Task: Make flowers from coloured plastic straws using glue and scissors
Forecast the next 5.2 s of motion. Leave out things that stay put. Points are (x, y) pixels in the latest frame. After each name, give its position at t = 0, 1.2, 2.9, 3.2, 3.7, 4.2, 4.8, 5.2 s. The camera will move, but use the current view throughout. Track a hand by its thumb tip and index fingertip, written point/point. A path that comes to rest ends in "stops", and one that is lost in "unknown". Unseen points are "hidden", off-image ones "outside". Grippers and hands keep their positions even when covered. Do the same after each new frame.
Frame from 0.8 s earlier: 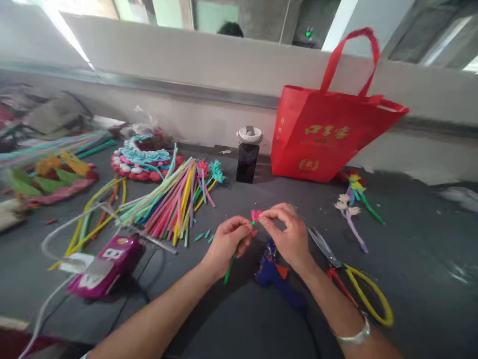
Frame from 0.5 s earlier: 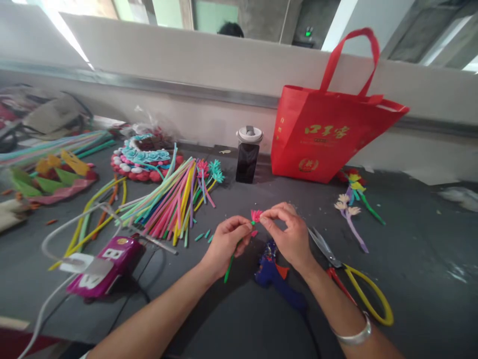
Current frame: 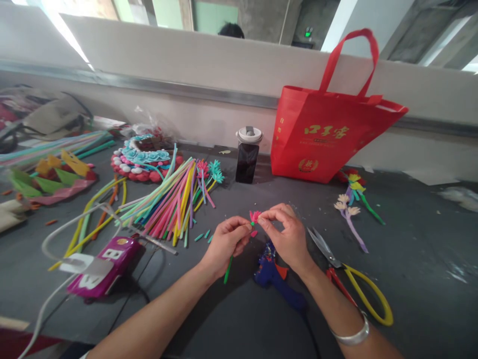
pink straw flower with green stem: (252, 224) (244, 216) (244, 218) (245, 217) (249, 220) (251, 222) (250, 222) (247, 220)
blue hot glue gun: (273, 275) (273, 275) (305, 269) (285, 255) (281, 255) (280, 253) (282, 252) (281, 257)
left hand: (253, 226)/(251, 230) (246, 217)/(247, 223) (246, 219)/(246, 226) stops
right hand: (261, 217)/(261, 222) (256, 226)/(254, 226) (296, 284)/(294, 266) (283, 273)/(277, 261) (277, 272)/(271, 262) (276, 267)/(272, 263) (277, 267)/(273, 265) (277, 272)/(273, 264)

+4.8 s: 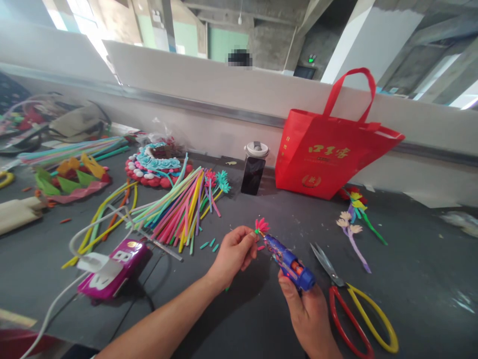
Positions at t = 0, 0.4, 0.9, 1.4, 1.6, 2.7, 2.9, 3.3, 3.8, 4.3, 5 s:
pink straw flower with green stem: (258, 232) (255, 230) (243, 221) (245, 223) (246, 223) (254, 229) stops
blue hot glue gun: (289, 264) (289, 269) (292, 299) (285, 320) stops
short pink straw piece: (261, 248) (261, 248) (261, 248) (261, 248) (260, 247) (258, 222) (257, 222) (258, 223) (258, 224) (259, 225) hidden
left hand: (258, 233)/(256, 242) (255, 231)/(254, 240) (245, 222)/(244, 228) (248, 225)/(247, 231) (249, 225)/(248, 232) (255, 230)/(253, 238) stops
right hand: (283, 279)/(279, 277) (284, 284)/(280, 277) (285, 304)/(299, 296) (272, 251)/(267, 249) (266, 246)/(263, 251) (263, 227)/(257, 221) (262, 228)/(257, 221) (263, 227)/(257, 222) (263, 225)/(259, 223) (264, 226)/(260, 225) (265, 221)/(257, 217)

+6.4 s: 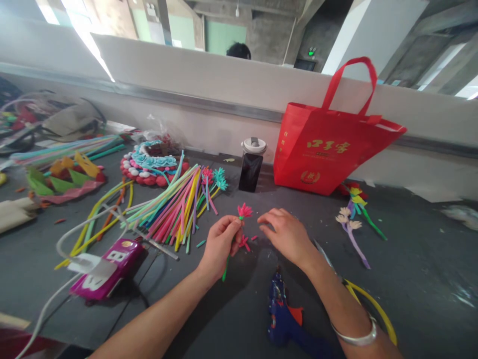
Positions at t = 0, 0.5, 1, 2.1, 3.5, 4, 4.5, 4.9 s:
pink straw flower with green stem: (241, 218) (244, 221) (248, 224) (252, 228) (249, 224) (245, 223) stops
short pink straw piece: (254, 238) (254, 231) (255, 223) (256, 222) hidden hidden hidden hidden
left hand: (243, 220)/(243, 227) (244, 221)/(245, 228) (249, 226)/(249, 232) (254, 231)/(251, 237) (249, 226)/(250, 234) (245, 226)/(245, 233) (245, 223)/(248, 230) (244, 223)/(246, 229)
right hand: (263, 226)/(258, 224) (262, 232)/(260, 236) (260, 223)/(254, 219) (259, 224)/(255, 224) (268, 217)/(267, 220) (269, 218)/(269, 220) (270, 222)/(269, 224) (299, 283)/(297, 278)

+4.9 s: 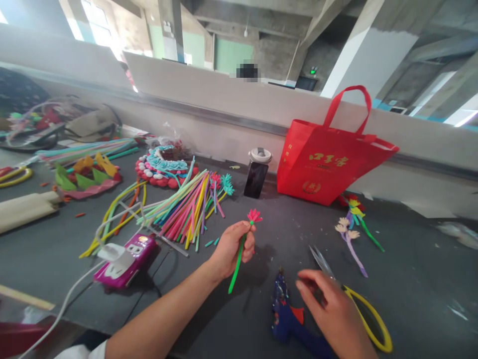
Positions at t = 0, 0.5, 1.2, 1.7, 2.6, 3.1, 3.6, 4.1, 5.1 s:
blue hot glue gun: (284, 318) (283, 316) (304, 247) (288, 245) stops
right hand: (301, 283)/(300, 279) (292, 329)/(285, 300) (296, 256)/(287, 247) (285, 257)/(275, 256) (281, 257)/(274, 256) (280, 257)/(274, 255) (280, 259)/(275, 257) (280, 258)/(274, 259) (281, 261)/(277, 256)

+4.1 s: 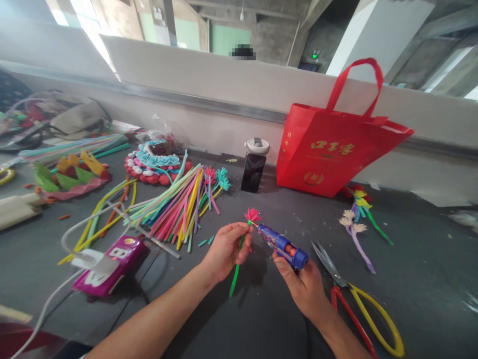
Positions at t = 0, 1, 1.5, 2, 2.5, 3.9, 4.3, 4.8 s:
pink straw flower with green stem: (249, 223) (245, 220) (235, 212) (238, 215) (241, 217) (258, 231) stops
blue hot glue gun: (284, 248) (286, 250) (279, 273) (279, 284) stops
short pink straw piece: hidden hidden hidden hidden (256, 247) (262, 228) stops
left hand: (250, 225)/(254, 232) (246, 222)/(248, 228) (237, 216)/(238, 218) (240, 218)/(240, 221) (243, 221)/(243, 224) (259, 233)/(257, 240) stops
right hand: (277, 259)/(271, 259) (279, 262)/(275, 256) (284, 282)/(284, 277) (263, 253)/(265, 249) (262, 249)/(257, 251) (267, 230)/(264, 230) stops

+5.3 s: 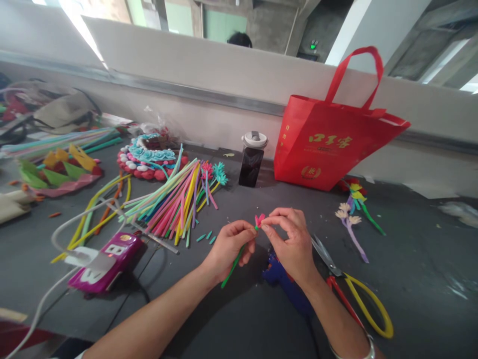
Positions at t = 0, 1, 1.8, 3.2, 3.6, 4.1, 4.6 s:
pink straw flower with green stem: (256, 228) (252, 222) (245, 215) (250, 223) (253, 225) stops
left hand: (259, 230)/(255, 235) (255, 223)/(254, 229) (247, 216)/(247, 224) (253, 221)/(249, 231) (255, 223)/(250, 233) stops
right hand: (265, 223)/(263, 225) (279, 218)/(275, 212) (262, 225)/(257, 224) (265, 224)/(261, 218) (263, 226)/(259, 217) (264, 226)/(262, 220) (265, 226)/(263, 221)

